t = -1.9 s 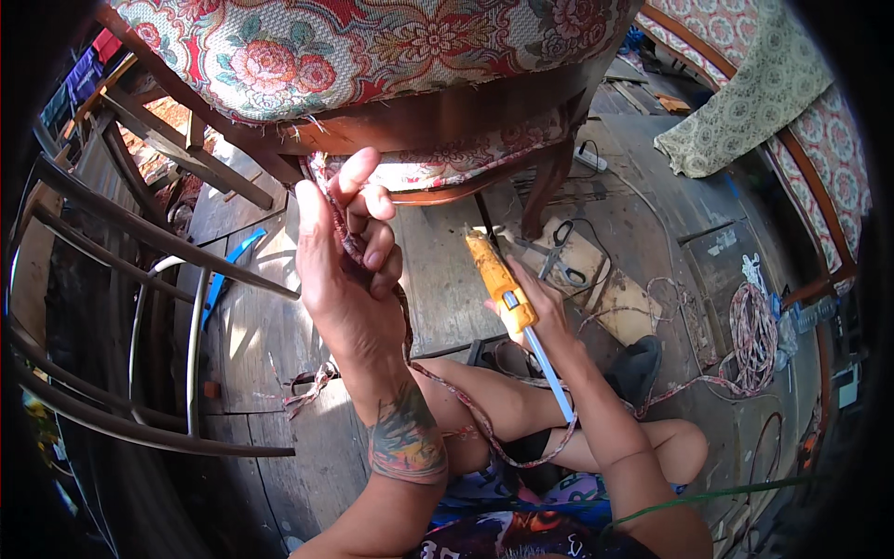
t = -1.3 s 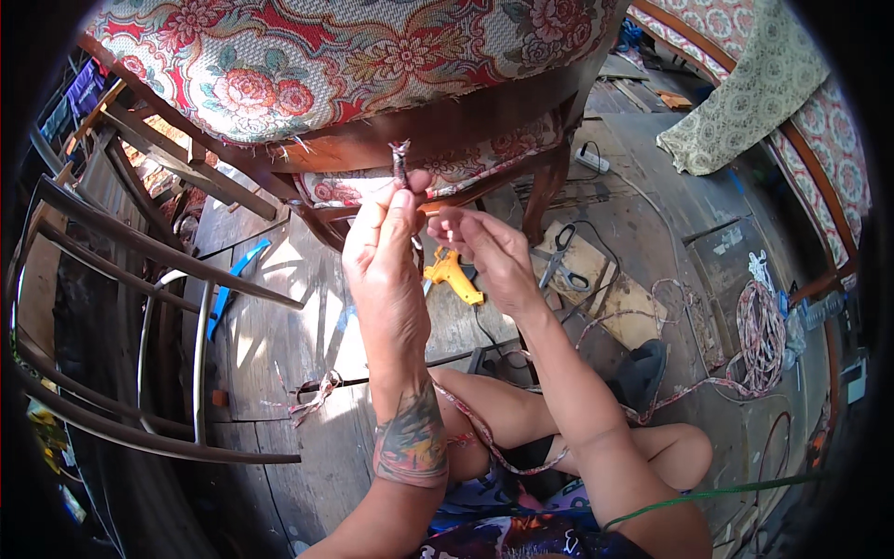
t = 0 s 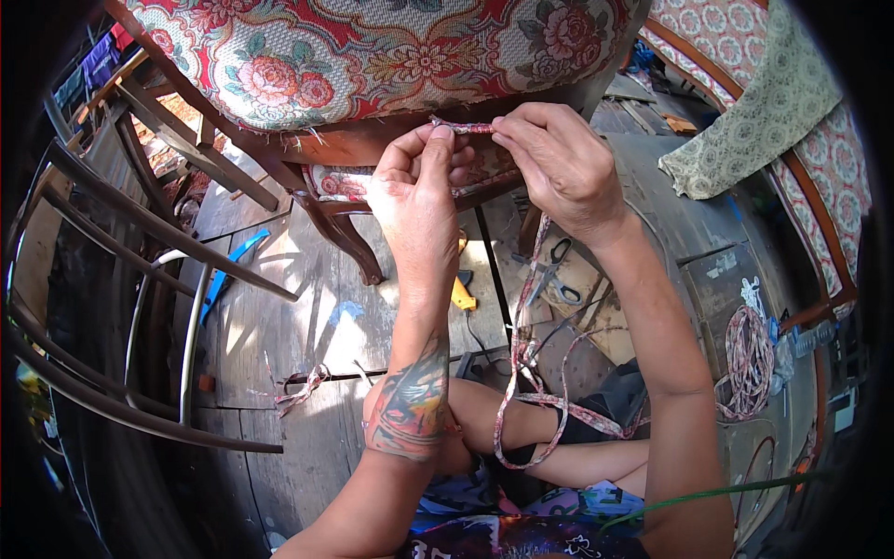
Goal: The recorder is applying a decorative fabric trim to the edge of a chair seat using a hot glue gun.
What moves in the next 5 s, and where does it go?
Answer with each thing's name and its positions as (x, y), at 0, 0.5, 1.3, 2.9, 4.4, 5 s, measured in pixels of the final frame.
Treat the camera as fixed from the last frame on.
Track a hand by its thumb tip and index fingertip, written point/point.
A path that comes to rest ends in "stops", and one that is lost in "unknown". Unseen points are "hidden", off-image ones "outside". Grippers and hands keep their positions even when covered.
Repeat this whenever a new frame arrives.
left hand: (440, 130)/(441, 127) (443, 124)/(446, 118) (428, 131)/(427, 125) (441, 119)/(449, 114) (437, 126)/(435, 113) (443, 123)/(436, 110)
right hand: (512, 139)/(507, 122) (508, 125)/(510, 112) (494, 128)/(492, 115) (494, 117)/(498, 103) stops

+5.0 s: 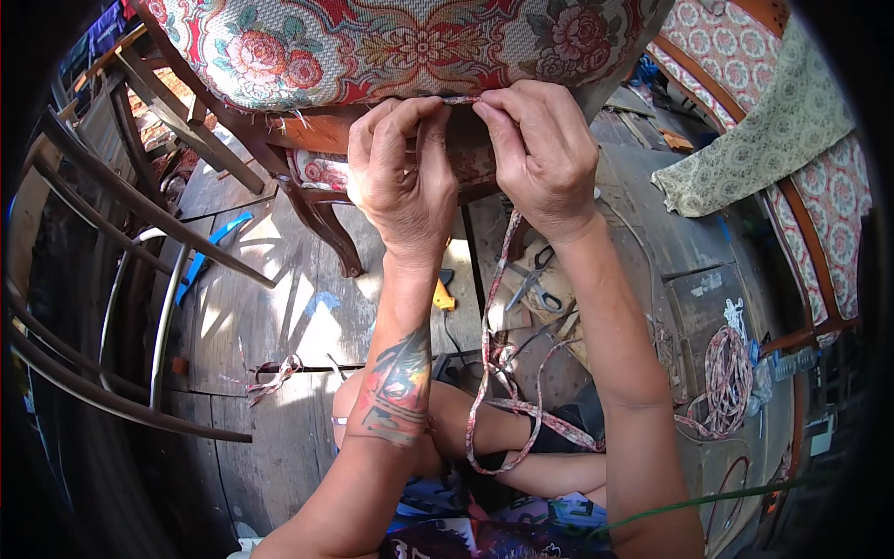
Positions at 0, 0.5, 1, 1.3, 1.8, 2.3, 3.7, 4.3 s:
long floral fabric trim cord: (499, 273) (494, 272) (492, 272) (490, 273) (491, 282) (494, 290) (494, 300) (491, 303)

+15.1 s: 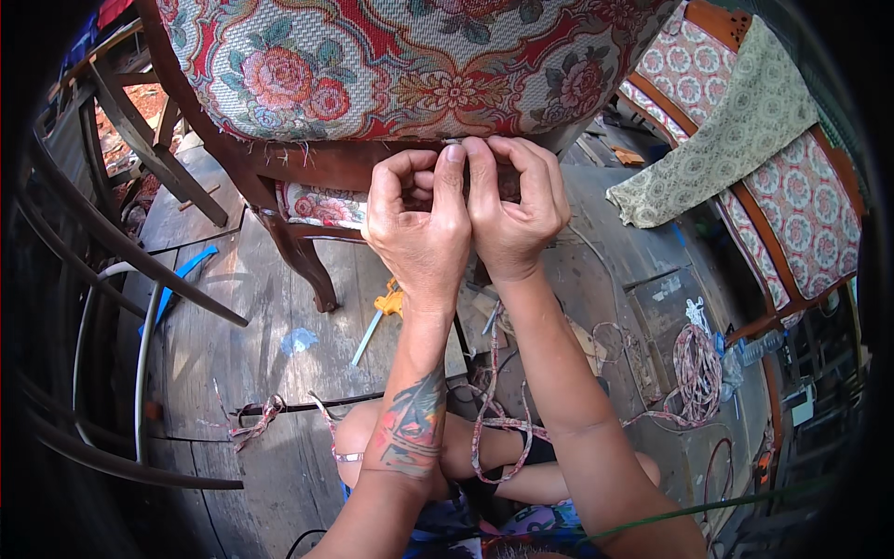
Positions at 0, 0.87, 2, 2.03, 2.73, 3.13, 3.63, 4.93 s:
long floral fabric trim cord: (494, 342) (497, 347) (485, 425) (490, 424) (530, 354) (486, 415) (497, 348) (534, 349)
left hand: (447, 147)/(434, 160) (450, 146)/(431, 162) (485, 189)/(476, 191) (493, 198)/(489, 200) (477, 195)/(478, 198) (491, 178)/(479, 183) (459, 155)/(447, 152) (437, 150)/(426, 154)
right hand: (477, 144)/(496, 143) (488, 147)/(499, 141) (511, 133)/(523, 132) (520, 132)/(532, 129) (530, 126)/(535, 126) (525, 122)/(537, 125) (480, 146)/(501, 142) (477, 149)/(496, 142)

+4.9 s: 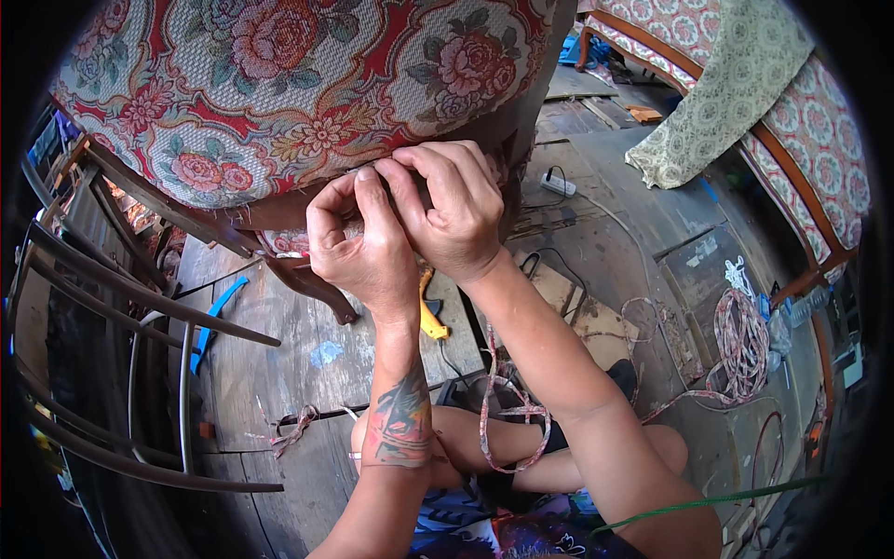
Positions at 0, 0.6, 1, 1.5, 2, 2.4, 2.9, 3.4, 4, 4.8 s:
long floral fabric trim cord: (492, 356) (477, 357) (474, 358) (465, 354) (457, 340) (454, 337) (439, 352) (443, 355) (450, 326) (454, 325)
left hand: (363, 174)/(357, 180) (365, 172)/(359, 176) (368, 173)/(359, 180) (374, 174)/(361, 175) (378, 174)/(366, 175) (385, 168)/(368, 170) (386, 168)/(368, 172) (392, 174)/(373, 171) (361, 205)/(301, 184) (284, 211)/(243, 193)
right hand: (395, 165)/(407, 154) (395, 162)/(407, 153) (399, 161)/(410, 153) (400, 159)/(409, 152) (416, 158)/(414, 149) (425, 160)/(415, 146) (424, 164)/(415, 150) (421, 153)/(427, 142) (438, 145)/(446, 137) (443, 143)/(454, 134)

